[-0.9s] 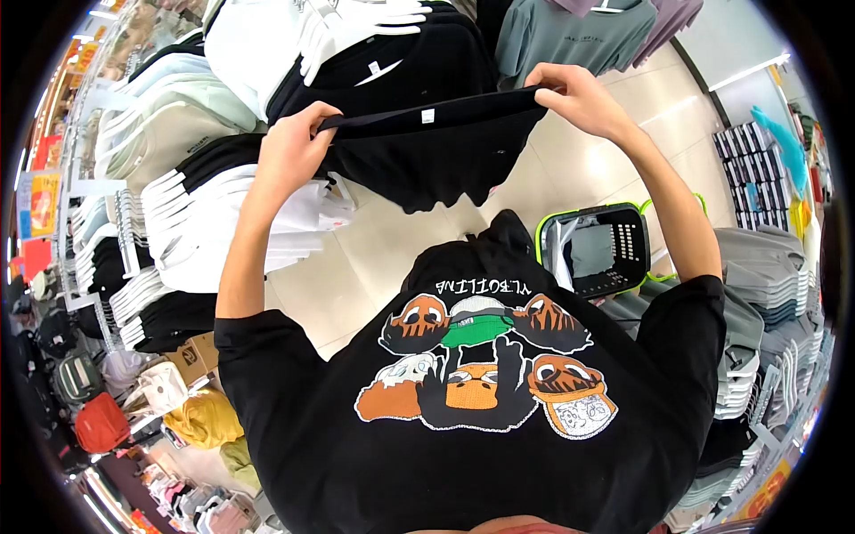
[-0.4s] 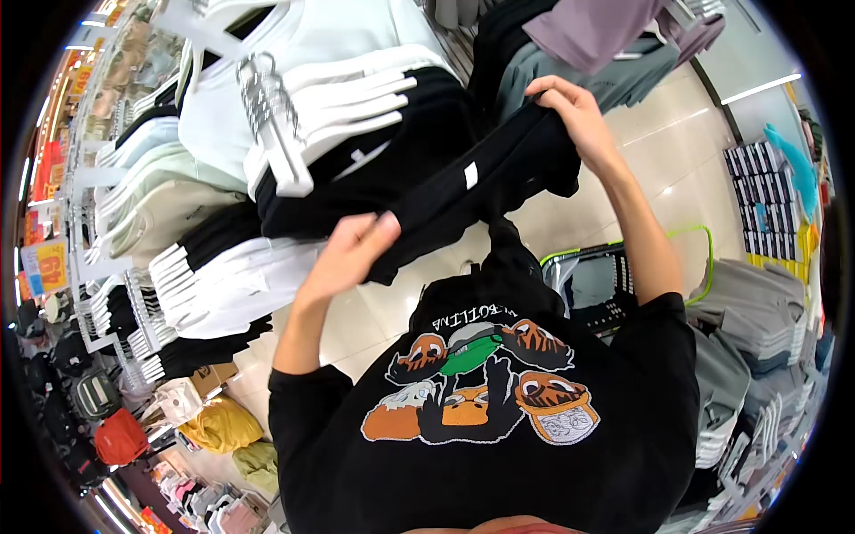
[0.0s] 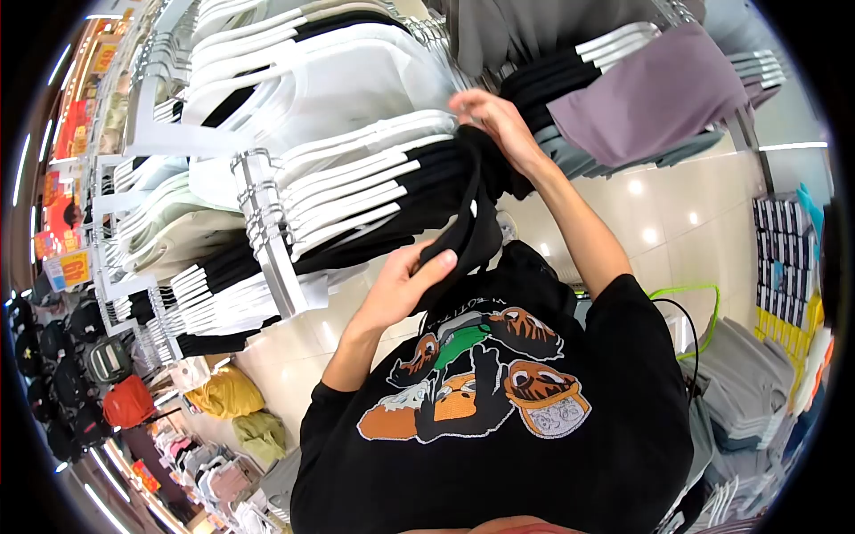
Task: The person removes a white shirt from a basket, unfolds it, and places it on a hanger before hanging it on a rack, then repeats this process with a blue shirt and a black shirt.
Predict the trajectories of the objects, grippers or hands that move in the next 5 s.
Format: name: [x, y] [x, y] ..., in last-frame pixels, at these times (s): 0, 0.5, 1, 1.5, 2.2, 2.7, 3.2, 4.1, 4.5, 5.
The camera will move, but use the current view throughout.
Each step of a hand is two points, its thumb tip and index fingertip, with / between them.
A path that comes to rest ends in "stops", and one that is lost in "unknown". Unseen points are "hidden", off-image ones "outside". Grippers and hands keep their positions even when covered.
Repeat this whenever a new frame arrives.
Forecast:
black T-shirt: [476, 214] [479, 189] [486, 179] [460, 211] [405, 324] [389, 366] [399, 432] [369, 409] [385, 407] [411, 382]
white plastic hanger: hidden hidden hidden [490, 126] [600, 259] [505, 350] [439, 359] [350, 376] [360, 378] [377, 347]
left hand: [453, 253]/[463, 253] [449, 191]/[455, 198] [464, 196]/[461, 205] [409, 219]/[399, 207] [382, 295]/[374, 280] [369, 328]/[357, 315] [391, 425]/[379, 403] [253, 393]/[253, 376] [339, 401]/[330, 380] [335, 360]/[326, 354]
right hand: [472, 106]/[451, 100] [404, 82]/[396, 90] [441, 90]/[448, 82] [464, 110]/[478, 123] [621, 301]/[611, 302] [542, 367]/[544, 357] [438, 376]/[443, 363] [472, 364]/[474, 366] [409, 372]/[397, 368] [402, 354]/[416, 329]

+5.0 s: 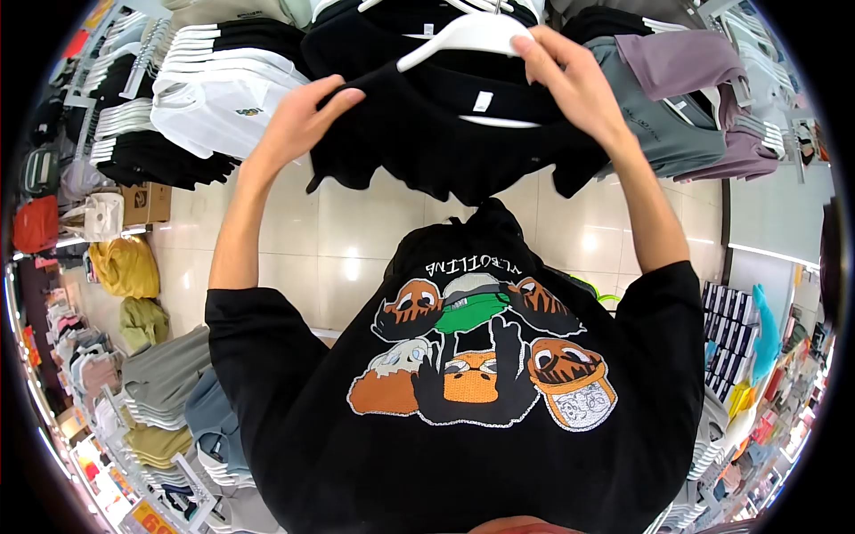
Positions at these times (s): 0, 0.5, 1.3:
black T-shirt: [448, 147] [435, 127] [412, 77]
white plastic hanger: [478, 40] [456, 27] outside
left hand: [358, 92]/[340, 97] [325, 93]/[313, 91] [303, 67]/[297, 59]
right hand: [517, 43]/[518, 54] [497, 28]/[507, 48] [487, 19]/[491, 4]

